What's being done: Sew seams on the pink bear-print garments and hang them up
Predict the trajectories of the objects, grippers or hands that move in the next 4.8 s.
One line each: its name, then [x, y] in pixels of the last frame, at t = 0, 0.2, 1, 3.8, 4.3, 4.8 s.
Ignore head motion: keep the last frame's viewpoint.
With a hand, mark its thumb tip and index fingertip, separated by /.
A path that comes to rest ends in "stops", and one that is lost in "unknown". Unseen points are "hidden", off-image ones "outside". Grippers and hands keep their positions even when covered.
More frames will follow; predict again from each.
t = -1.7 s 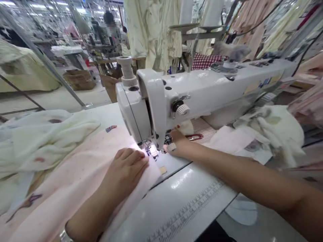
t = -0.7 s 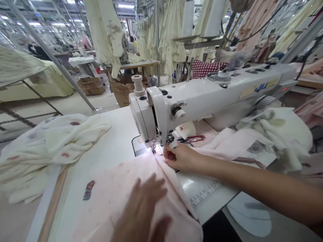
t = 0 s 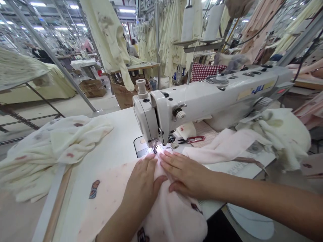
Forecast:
pink bear-print garment: [136, 205] [136, 203] [134, 188] outside [114, 237] outside
right hand: [168, 191]/[161, 163] [173, 189]/[164, 159] [169, 175]/[163, 156] [194, 170]/[189, 161] [236, 189]/[242, 184] outside

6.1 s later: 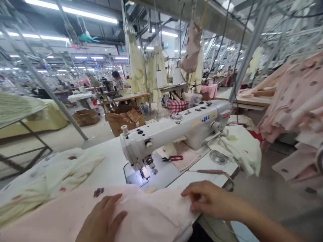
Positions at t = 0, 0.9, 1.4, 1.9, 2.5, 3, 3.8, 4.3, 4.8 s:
pink bear-print garment: [86, 215] outside outside outside [71, 239] outside [88, 215] [109, 212] [112, 213]
small pale pink fabric piece: [159, 212] [144, 239] outside outside [144, 229] [151, 231] [146, 211] [137, 205] [139, 204]
left hand: [121, 209]/[122, 200] [118, 220]/[118, 219] [108, 239]/[102, 241] [120, 213]/[122, 217] [128, 190]/[132, 194] [136, 205]/[139, 194] [146, 194]/[148, 184] [169, 227]/[175, 212] [168, 223]/[172, 217]
right hand: [191, 211]/[182, 198] [174, 215]/[170, 213] [185, 201]/[179, 205] outside [180, 231]/[174, 230] [182, 226]/[172, 228] [177, 216]/[171, 216] [181, 220]/[182, 221] [184, 208]/[183, 203]

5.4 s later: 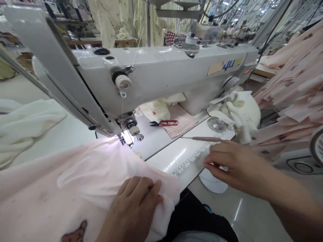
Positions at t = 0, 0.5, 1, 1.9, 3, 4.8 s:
pink bear-print garment: [56, 202] [42, 208] [11, 226] [8, 189] hidden [9, 225]
small pale pink fabric piece: [116, 180] [123, 189] [125, 181] hidden hidden hidden
left hand: [156, 195]/[161, 184] [137, 184]/[130, 166] [128, 182]/[125, 160] [100, 135]/[103, 128] unknown
right hand: [211, 161]/[210, 166] [168, 188]/[169, 184] [164, 189]/[157, 188] [123, 160]/[129, 157] [175, 200]/[156, 196] [146, 216]/[154, 214]

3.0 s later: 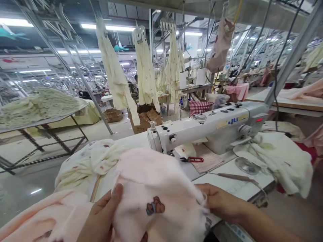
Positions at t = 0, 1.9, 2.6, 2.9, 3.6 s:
pink bear-print garment: [136, 205] [120, 200] [122, 197] [127, 192] [134, 204]
left hand: [128, 188]/[133, 186] [154, 172]/[155, 172] [167, 188]/[166, 174] [169, 187]/[168, 174] [181, 220]/[185, 206]
right hand: [198, 199]/[188, 202] [182, 227]/[188, 232] [198, 217]/[199, 226] [194, 218]/[196, 222] [193, 214]/[192, 217]

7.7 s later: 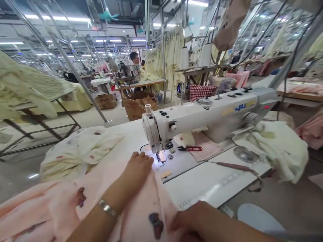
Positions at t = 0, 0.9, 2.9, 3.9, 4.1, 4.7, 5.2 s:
pink bear-print garment: [86, 205] [106, 201] [151, 179] [116, 206] [116, 208] [113, 203] [110, 202]
left hand: [144, 165]/[146, 171] [164, 189]/[163, 176] unknown

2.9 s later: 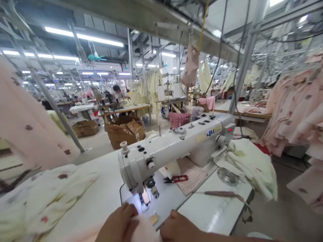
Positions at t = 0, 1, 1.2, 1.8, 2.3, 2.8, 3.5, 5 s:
pink bear-print garment: [134, 234] outside outside outside outside outside outside [76, 239]
right hand: outside outside/[160, 227] outside/[155, 226] [154, 239]/[151, 229] [155, 208]/[153, 205] [154, 187]/[155, 186] [151, 227]/[152, 227] [154, 209]/[152, 211]

